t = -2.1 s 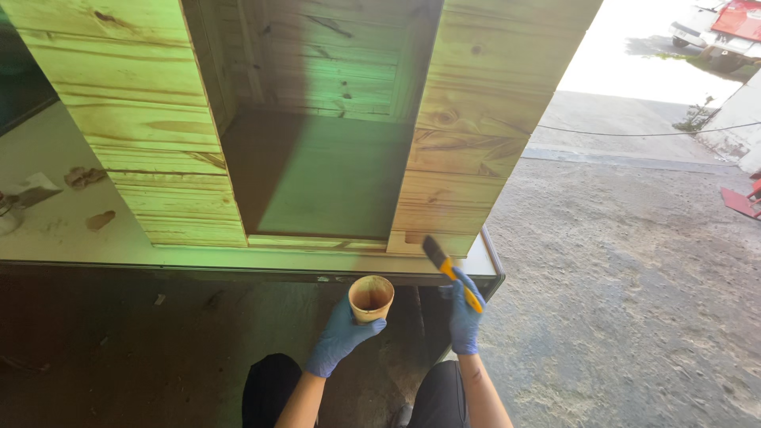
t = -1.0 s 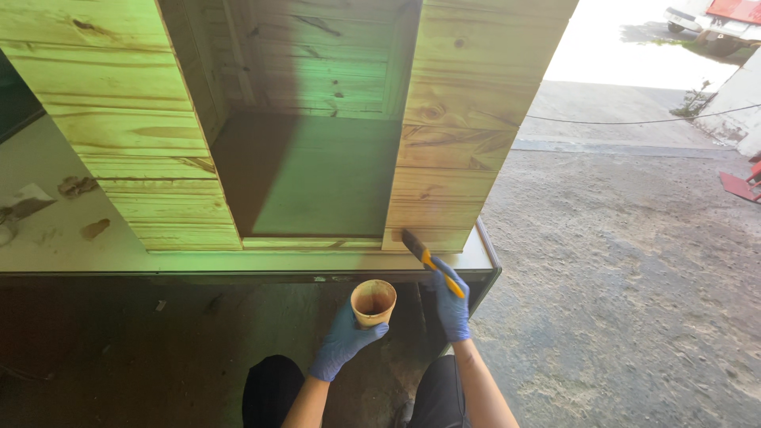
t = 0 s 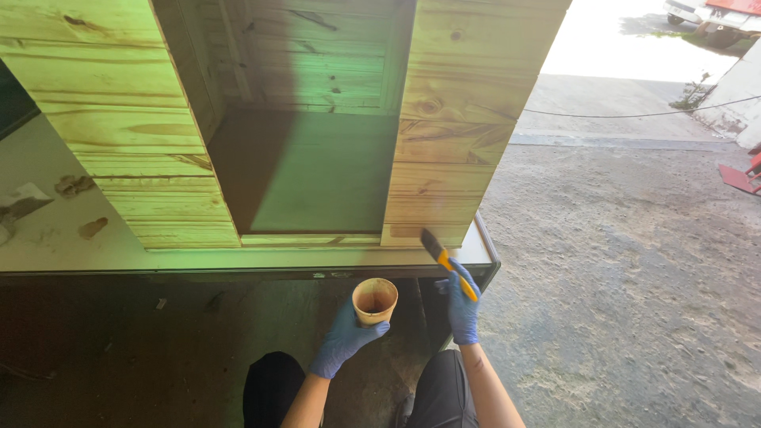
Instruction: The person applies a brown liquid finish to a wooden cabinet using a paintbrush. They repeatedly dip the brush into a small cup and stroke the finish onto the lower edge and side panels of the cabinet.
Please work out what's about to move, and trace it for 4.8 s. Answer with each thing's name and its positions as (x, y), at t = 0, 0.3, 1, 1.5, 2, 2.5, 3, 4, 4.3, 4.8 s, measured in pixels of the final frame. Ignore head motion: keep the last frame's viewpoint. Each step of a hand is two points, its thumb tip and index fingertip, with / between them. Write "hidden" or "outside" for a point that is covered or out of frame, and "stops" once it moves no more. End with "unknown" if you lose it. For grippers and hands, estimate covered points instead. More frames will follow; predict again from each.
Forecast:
small paper cup: (375, 301) (373, 301) (378, 300) (379, 299) (375, 299) (370, 298) (362, 295) (344, 300) (349, 303) (378, 348)
yellow-handled paintbrush: (448, 264) (460, 259) (491, 261) (435, 262) (480, 273) (442, 271) (411, 268) (390, 261) (419, 265) (412, 340)
left hand: (387, 322)/(385, 294) (386, 323)/(387, 297) (389, 322)/(388, 299) (389, 322)/(386, 294) (388, 322)/(384, 294) (386, 322)/(380, 294) (380, 323)/(373, 293) (364, 330)/(353, 299) (368, 332)/(355, 300) (384, 373)/(390, 333)
right hand: (453, 272)/(451, 258) (464, 267)/(465, 253) (493, 270)/(495, 256) (442, 270)/(439, 256) (483, 280)/(486, 266) (442, 280)/(444, 265) (414, 276)/(411, 260) (389, 273)/(389, 257) (427, 271)/(422, 263) (412, 332)/(413, 337)

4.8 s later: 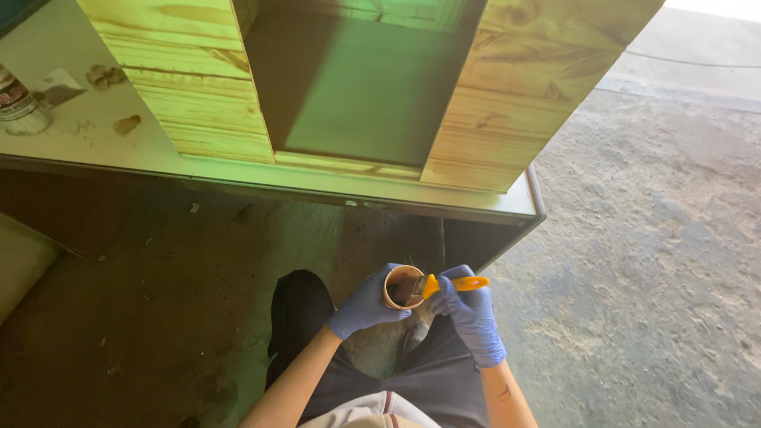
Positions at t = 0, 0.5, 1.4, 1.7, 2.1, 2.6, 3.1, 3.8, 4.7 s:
small paper cup: (404, 288) (408, 297) (403, 233) (399, 231) (396, 226) (382, 231) (378, 231) (377, 233) (392, 232)
yellow-handled paintbrush: (440, 285) (429, 295) (481, 246) (459, 218) (457, 212) (440, 218) (496, 220) (432, 220) (512, 230)
left hand: (408, 312)/(418, 276) (414, 318)/(416, 282) (414, 257)/(405, 226) (422, 257)/(404, 226) (418, 245)/(399, 217) (406, 255)/(391, 222) (402, 256)/(386, 224) (401, 259)/(386, 227) (416, 257)/(400, 226)
right hand: (441, 279)/(441, 283) (427, 287)/(433, 297) (500, 258)/(486, 242) (468, 230)/(463, 217) (461, 220)/(461, 206) (445, 228)/(443, 214) (498, 230)/(499, 216) (438, 230)/(438, 218) (514, 230)/(518, 233)

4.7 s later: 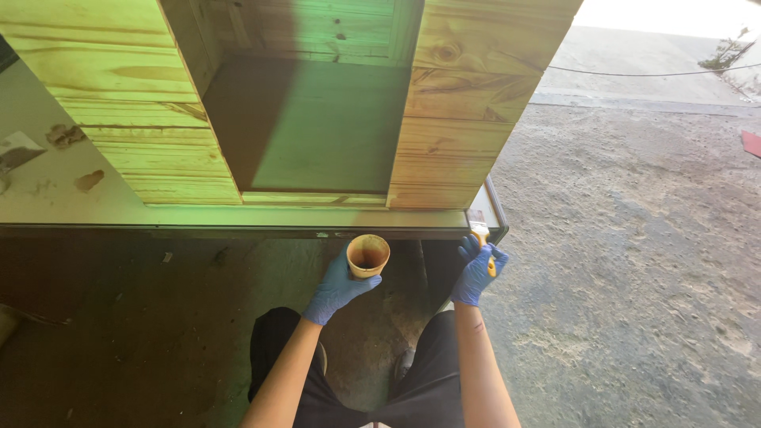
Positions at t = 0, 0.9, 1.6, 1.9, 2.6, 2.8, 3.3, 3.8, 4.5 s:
small paper cup: (367, 256) (364, 257) (365, 258) (363, 259) (381, 256) (389, 258) (381, 264) (363, 267) (337, 266)
yellow-handled paintbrush: (483, 241) (492, 242) (419, 238) (459, 235) (452, 231) (479, 231) (452, 231) (505, 238) (394, 229)
left hand: (393, 277)/(374, 249) (391, 278)/(372, 250) (392, 280)/(374, 252) (390, 279)/(372, 253) (390, 261)/(384, 247) (396, 269)/(390, 248) (386, 270)/(381, 248) (371, 280)/(365, 255) (351, 280)/(340, 252)
right hand: (484, 241)/(489, 244) (498, 243)/(502, 246) (426, 239)/(430, 238) (459, 239)/(463, 236) (454, 239)/(456, 231) (479, 237)/(482, 231) (457, 236)/(459, 230) (504, 241)/(509, 237) (390, 241)/(394, 235)

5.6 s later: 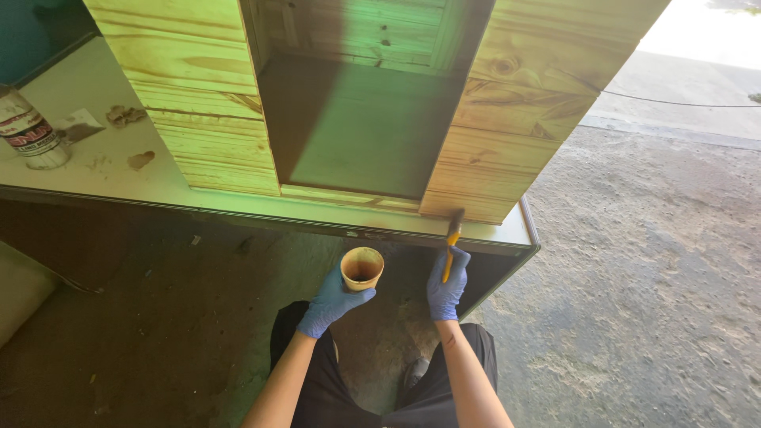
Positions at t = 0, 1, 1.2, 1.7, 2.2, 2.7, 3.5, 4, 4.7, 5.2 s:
small paper cup: (361, 269) (387, 308) (388, 330) (386, 341) (376, 331) (341, 301) (339, 259) (348, 261) (349, 262) (336, 260)
yellow-handled paintbrush: (452, 244) (448, 310) (428, 331) (405, 340) (399, 329) (405, 307) (414, 266) (421, 252) stops
left hand: (383, 294)/(371, 260) (393, 330)/(396, 291) (397, 352)/(403, 320) (402, 358)/(401, 325) (385, 348)/(383, 316) (355, 314)/(349, 291) (351, 280)/(337, 251) (366, 286)/(348, 258) (361, 269)/(342, 254) (345, 268)/(333, 252)
right hand: (445, 253)/(448, 247) (457, 313)/(459, 308) (430, 330)/(433, 331) (395, 337)/(411, 342) (398, 331)/(408, 332) (412, 306)/(414, 309) (426, 269)/(429, 266) (419, 264)/(418, 254) (406, 261)/(415, 247) (406, 257)/(415, 246)

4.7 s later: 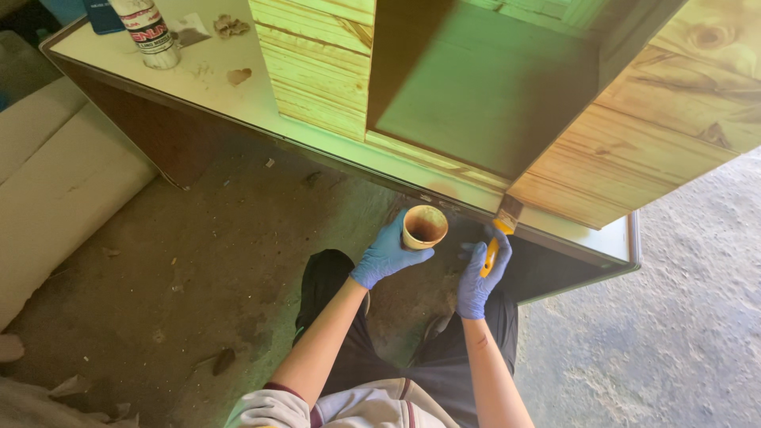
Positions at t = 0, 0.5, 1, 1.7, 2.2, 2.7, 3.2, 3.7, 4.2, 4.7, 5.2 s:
small paper cup: (423, 228) (412, 224) (411, 229) (411, 234) (401, 233) (403, 233) (399, 234) (398, 234) (392, 233) (391, 233) (380, 231)
yellow-handled paintbrush: (501, 233) (499, 231) (476, 222) (497, 227) (457, 214) (504, 230) (463, 210) (494, 214) (447, 199) (483, 220) (428, 196)
left hand: (434, 239)/(417, 218) (421, 235)/(410, 214) (424, 253)/(412, 222) (421, 258)/(409, 229) (416, 259)/(402, 230) (419, 258)/(405, 229) (415, 258)/(402, 231) (415, 258)/(402, 231) (411, 258)/(397, 233) (407, 257)/(392, 229) (399, 252)/(379, 226)
right hand: (484, 243)/(496, 230) (484, 238)/(495, 228) (466, 228)/(474, 217) (484, 232)/(498, 222) (448, 223)/(454, 211) (491, 232)/(504, 223) (457, 214)/(459, 205) (491, 212)/(490, 207) (443, 199)/(444, 193) (472, 223)/(482, 213) (417, 201)/(424, 190)

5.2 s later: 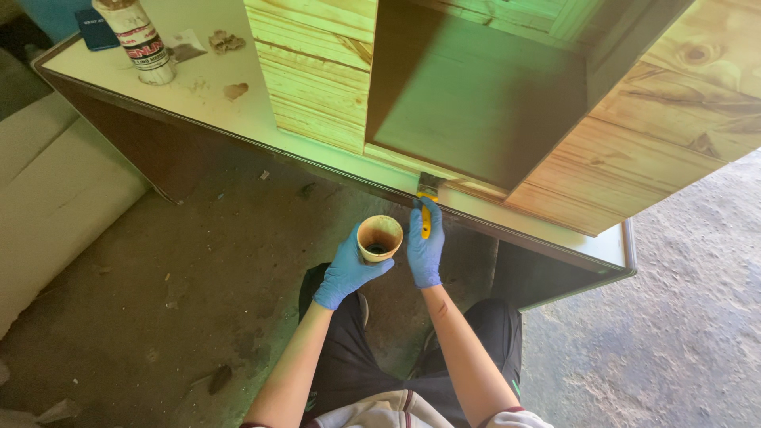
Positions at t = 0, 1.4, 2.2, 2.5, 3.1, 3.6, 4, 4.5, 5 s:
small paper cup: (379, 239) (365, 237) (371, 235) (371, 237) (375, 237) (376, 231) (360, 230) (361, 232) (364, 234)
yellow-handled paintbrush: (427, 203) (413, 204) (435, 210) (427, 210) (464, 226) (417, 202) (406, 202) (443, 211) (426, 203)
left hand: (399, 260)/(379, 234) (381, 257)/(366, 230) (391, 257)/(373, 228) (389, 259)/(370, 228) (389, 257)/(379, 227) (394, 252)/(377, 222) (378, 250)/(360, 223) (381, 252)/(364, 225) (382, 254)/(366, 227)
right hand: (416, 209)/(423, 198) (404, 209)/(408, 199) (425, 217)/(431, 206) (421, 218)/(422, 207) (453, 233)/(457, 221) (408, 211)/(411, 201) (404, 209)/(402, 198) (442, 217)/(439, 207) (425, 209)/(424, 198)

